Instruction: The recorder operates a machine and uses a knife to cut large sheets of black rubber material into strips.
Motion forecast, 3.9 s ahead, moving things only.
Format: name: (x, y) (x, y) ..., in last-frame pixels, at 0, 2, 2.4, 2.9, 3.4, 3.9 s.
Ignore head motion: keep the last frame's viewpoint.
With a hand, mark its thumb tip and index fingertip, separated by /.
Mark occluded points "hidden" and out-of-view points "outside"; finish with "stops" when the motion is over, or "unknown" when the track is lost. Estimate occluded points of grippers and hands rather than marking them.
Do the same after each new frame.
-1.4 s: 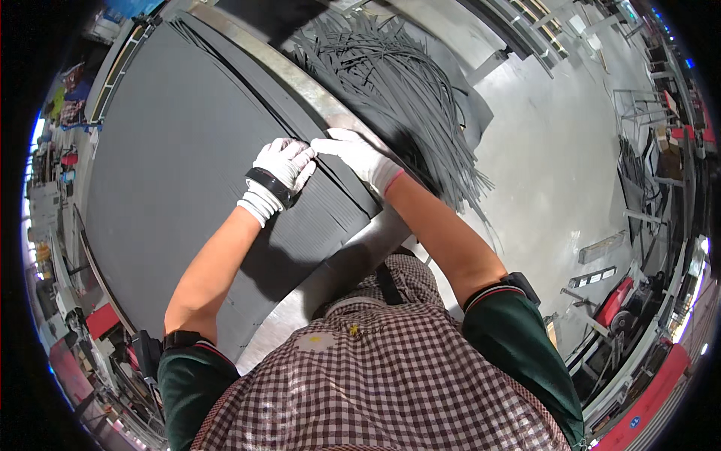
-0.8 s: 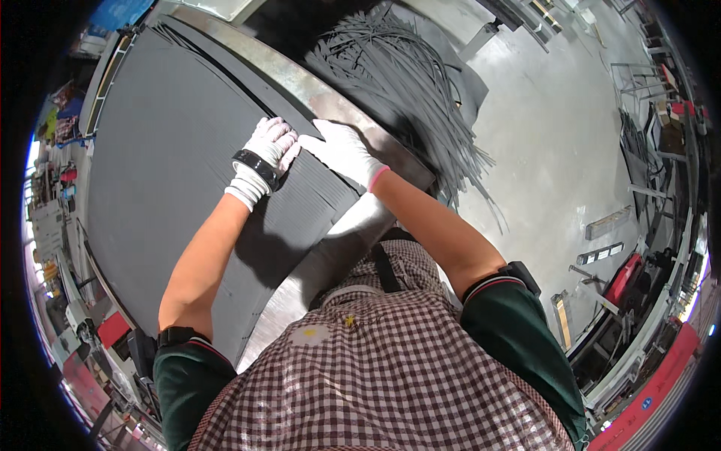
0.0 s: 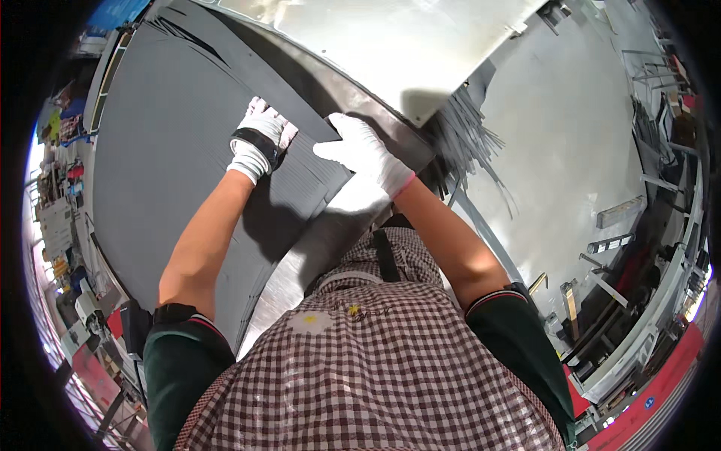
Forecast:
bundle of black rubber strips: hidden (288, 110) (288, 110) (277, 90) (275, 84) (276, 91)
right hand: (316, 151)/(318, 131) (515, 171)/(503, 171) (412, 182)/(411, 177) (309, 129)/(324, 126) (307, 139)/(322, 113) (310, 141)/(324, 132)

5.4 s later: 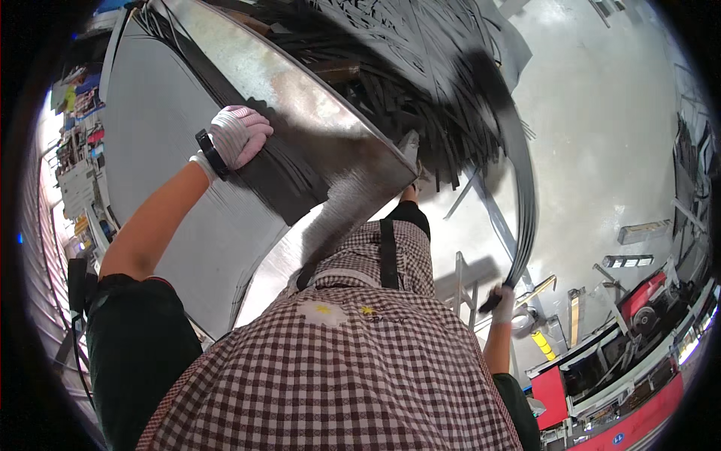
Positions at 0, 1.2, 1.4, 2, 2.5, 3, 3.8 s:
left hand: (255, 141)/(265, 133) (290, 119)/(293, 109) (300, 129)/(296, 130) (314, 130)/(311, 136) (294, 104)/(312, 110) (311, 120)/(323, 122) (301, 137)/(310, 135)
right hand: (497, 288)/(498, 288) (242, 90)/(253, 79) (207, 72)/(227, 57) (185, 35)/(197, 21) (164, 32)/(174, 17) (161, 23)/(166, 8) (169, 12)/(177, 8)

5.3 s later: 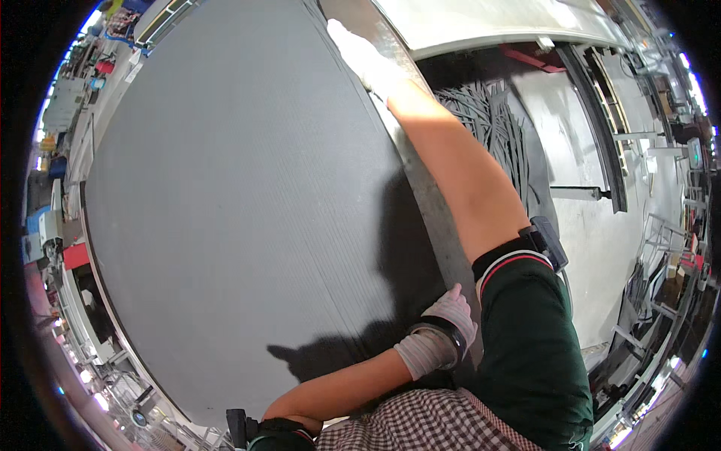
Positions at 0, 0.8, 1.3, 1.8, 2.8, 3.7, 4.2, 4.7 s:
long rusty metal bar: (90, 259) (90, 259) (90, 259) (144, 326) (160, 379) (284, 31) (318, 12) outside
left hand: (464, 316)/(453, 304) (493, 385)/(500, 376) outside (192, 434)/(181, 432) outside (145, 341)/(130, 321) (127, 270)/(114, 247) (123, 317)/(118, 313)
right hand: (328, 34)/(329, 30) (431, 161)/(412, 142) (500, 294)/(486, 269) (593, 343)/(580, 296) (117, 382)/(125, 384) (182, 90)/(210, 64) (299, 27)/(326, 12) (286, 21)/(317, 10)

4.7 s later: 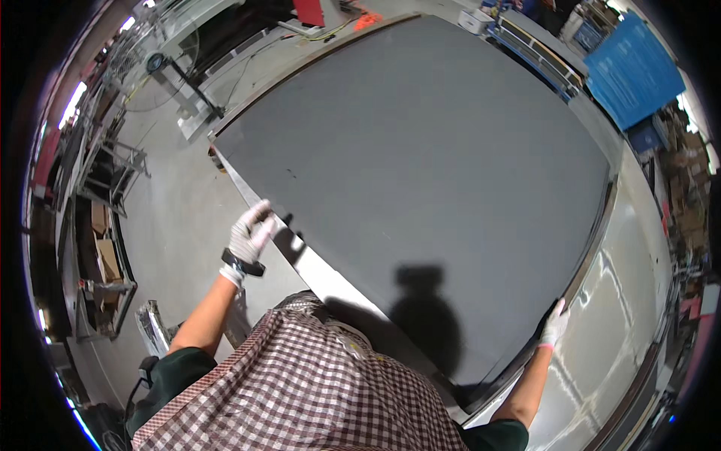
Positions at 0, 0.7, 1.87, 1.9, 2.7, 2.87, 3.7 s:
long rusty metal bar: (586, 265) (508, 395) stops
left hand: (270, 220)/(267, 202) (208, 141)/(207, 134) (226, 155)/(242, 130) (226, 154)/(242, 129) (222, 120)/(229, 104) (260, 105)/(263, 103) (238, 133)/(238, 135)
right hand: (564, 300)/(571, 308) (484, 302)/(503, 309) (286, 191)/(303, 190) (279, 187)/(295, 184) (232, 279)/(242, 286) (225, 298)/(232, 305) (203, 265)/(206, 273)

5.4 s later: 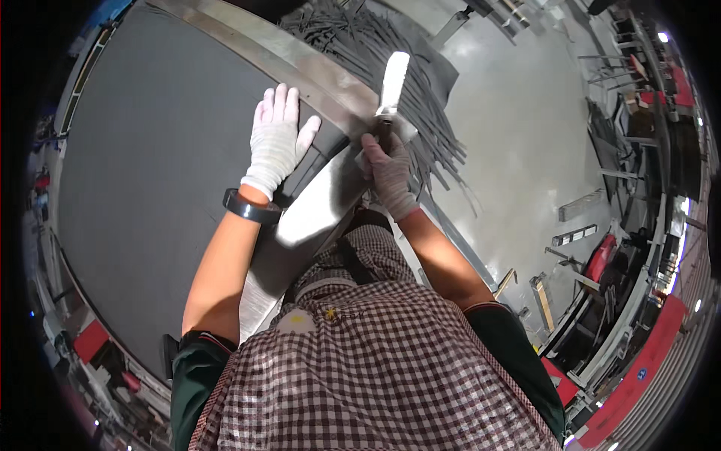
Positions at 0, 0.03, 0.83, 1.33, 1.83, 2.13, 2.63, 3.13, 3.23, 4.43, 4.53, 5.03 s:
long-bladed knife: (388, 107) (385, 102) (363, 152) (372, 164) (354, 152) hidden hidden hidden hidden (331, 143) (343, 148) hidden
right hand: (369, 138)/(371, 140) (365, 133)/(368, 136) (396, 189)/(390, 158) (400, 183)/(390, 153) (390, 168)/(380, 147) (345, 155)/(342, 143) (338, 161)/(332, 144) (352, 159)/(352, 154) (346, 153)/(347, 148) (361, 169)/(351, 155) (378, 184)/(372, 174) (356, 164)/(342, 149)

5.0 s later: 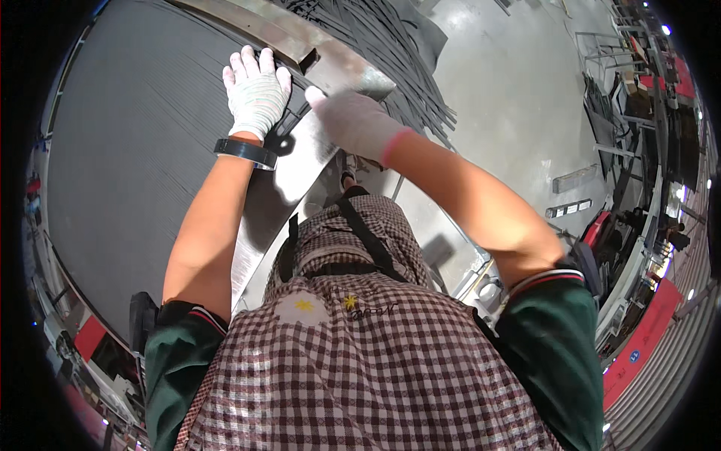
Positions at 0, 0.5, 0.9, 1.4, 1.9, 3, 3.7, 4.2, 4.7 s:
bundle of black rubber strips: hidden hidden hidden (288, 76) (288, 76) (288, 76) (250, 55) (258, 57) (257, 57)
left hand: (282, 71)/(268, 49) (277, 76)/(263, 55) (282, 77)/(267, 58) (278, 74)/(265, 53) (280, 69)/(267, 48) (272, 88)/(269, 59) (266, 103)/(263, 72) unknown
right hand: (334, 120)/(319, 104) (327, 119)/(324, 113) (340, 137)/(338, 130) (343, 135)/(340, 124) (338, 126)/(331, 112) (301, 70)/(308, 61) (286, 79)/(293, 64) (283, 79)/(288, 58) (281, 77)/(285, 57)

